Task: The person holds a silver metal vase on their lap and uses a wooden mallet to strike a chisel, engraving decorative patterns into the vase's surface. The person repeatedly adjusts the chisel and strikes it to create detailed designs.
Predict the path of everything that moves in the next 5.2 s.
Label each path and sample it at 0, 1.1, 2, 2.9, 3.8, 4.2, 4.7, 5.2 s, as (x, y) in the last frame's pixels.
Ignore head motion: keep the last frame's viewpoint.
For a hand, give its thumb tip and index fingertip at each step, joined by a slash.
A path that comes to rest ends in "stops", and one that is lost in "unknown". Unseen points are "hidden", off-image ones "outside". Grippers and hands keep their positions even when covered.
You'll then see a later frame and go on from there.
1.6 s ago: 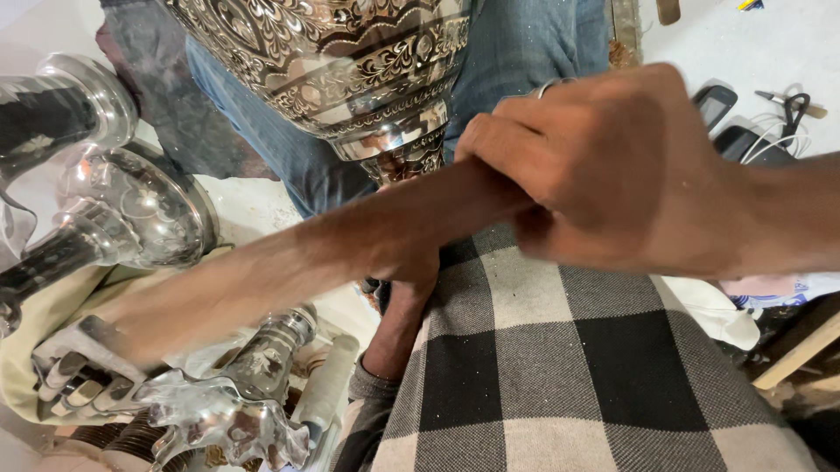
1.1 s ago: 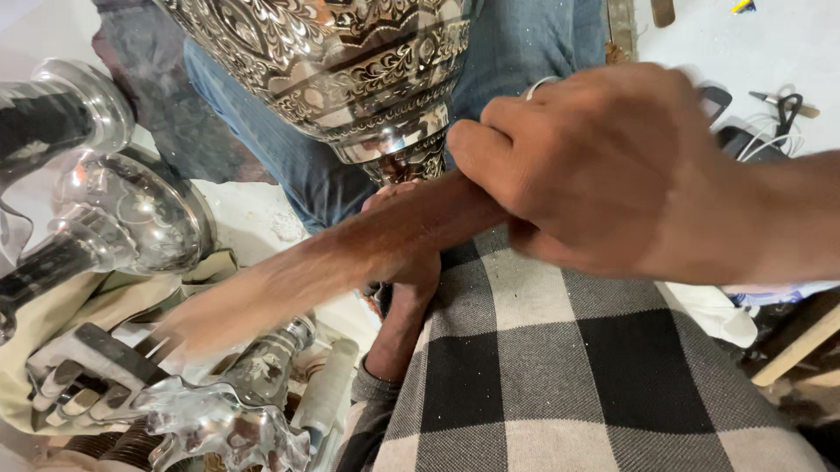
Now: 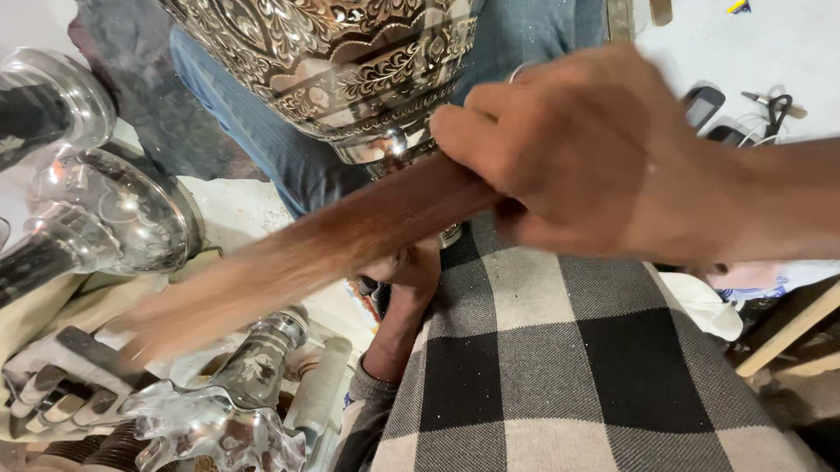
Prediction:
wooden mallet stick: (374, 220) (433, 191) (409, 234) (460, 185) (449, 181) (416, 202) (430, 158) (336, 202)
left hand: (404, 213)/(401, 207) (399, 222)/(403, 229) (427, 223)/(412, 204) (408, 233)/(412, 244) (412, 228)/(413, 238) (405, 228)/(403, 248) (396, 218)/(396, 242) (395, 232)/(395, 254)
right hand: (453, 179)/(480, 157) (523, 200)/(531, 137) (502, 213)/(486, 174) (497, 189)/(525, 166) (499, 156)/(527, 142) (501, 219)/(510, 146) (505, 171)/(495, 117) (424, 194)/(414, 136)

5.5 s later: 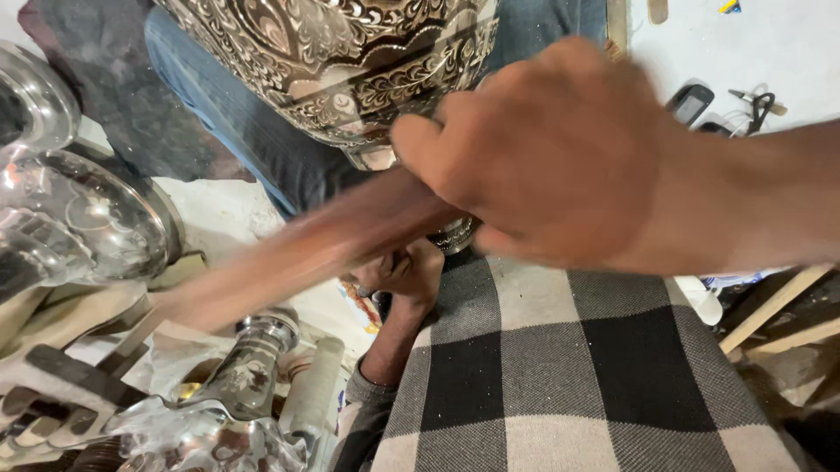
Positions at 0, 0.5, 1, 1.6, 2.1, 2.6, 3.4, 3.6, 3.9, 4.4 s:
wooden mallet stick: (400, 210) (319, 110) (381, 181) (448, 196) (367, 148) (415, 144) (453, 159) (454, 166) (380, 167) (341, 154)
small steel chisel: (375, 219) (362, 210) (390, 221) (397, 211) (403, 201) (409, 193) hidden hidden hidden hidden
large engraved silver vase: (361, 72) (370, 52) (368, 75) (363, 72) (368, 65) (369, 61) (359, 63) (356, 60) (363, 57) (368, 56)
left hand: (400, 226)/(404, 254) (396, 215)/(369, 202) (400, 209)/(402, 214) (408, 228)/(409, 249) (402, 199)/(397, 180) (398, 204)/(391, 183) (398, 214)/(405, 190) (399, 218)/(404, 195) (398, 213)/(394, 182) (400, 203)/(409, 192)
right hand: (491, 203)/(471, 153) (457, 186)/(465, 146) (530, 190)/(490, 141) (530, 199)/(504, 143) (513, 186)/(492, 136) (568, 146)/(519, 90) (555, 175)/(553, 114) (552, 164)/(560, 128) (529, 165)/(509, 120) (522, 168)/(526, 120)

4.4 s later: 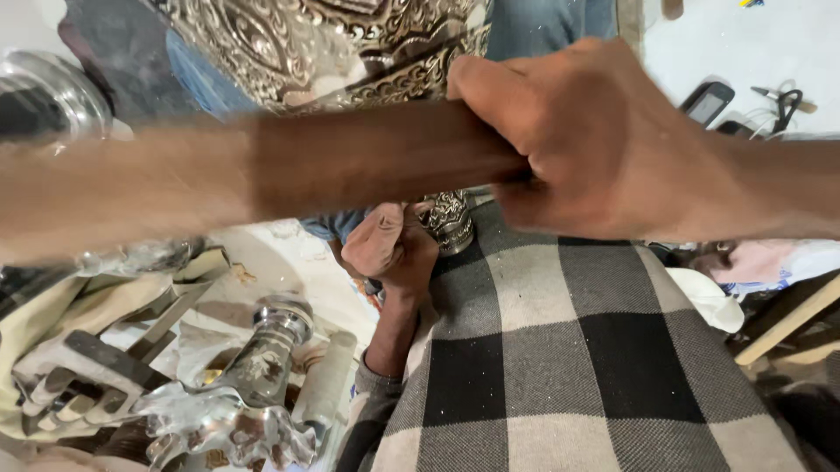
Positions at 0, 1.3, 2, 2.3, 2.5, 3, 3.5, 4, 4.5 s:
wooden mallet stick: (328, 161) (332, 152) (474, 72) (447, 103) (423, 68) (414, 42) (432, 141) (328, 55) (401, 147)
small steel chisel: hidden hidden (435, 162) (431, 158) (429, 159) (411, 172) (408, 173) (405, 175) hidden
large engraved silver vase: (365, 63) (355, 56) (357, 74) (358, 56) (354, 106) (346, 86) (357, 55) (373, 129) (355, 53)
left hand: (398, 205)/(405, 195) (397, 210)/(408, 187) (403, 202)/(421, 150) (408, 213)/(413, 153) (406, 206)/(409, 152) (398, 212)/(395, 167) stops
right hand: (506, 174)/(506, 127) (504, 169)/(493, 136) (548, 168)/(556, 142) (560, 160)/(560, 116) (548, 153)/(551, 107) (506, 138)/(525, 95) (550, 156)/(531, 111) (500, 142)/(477, 87) (528, 157)/(505, 109)

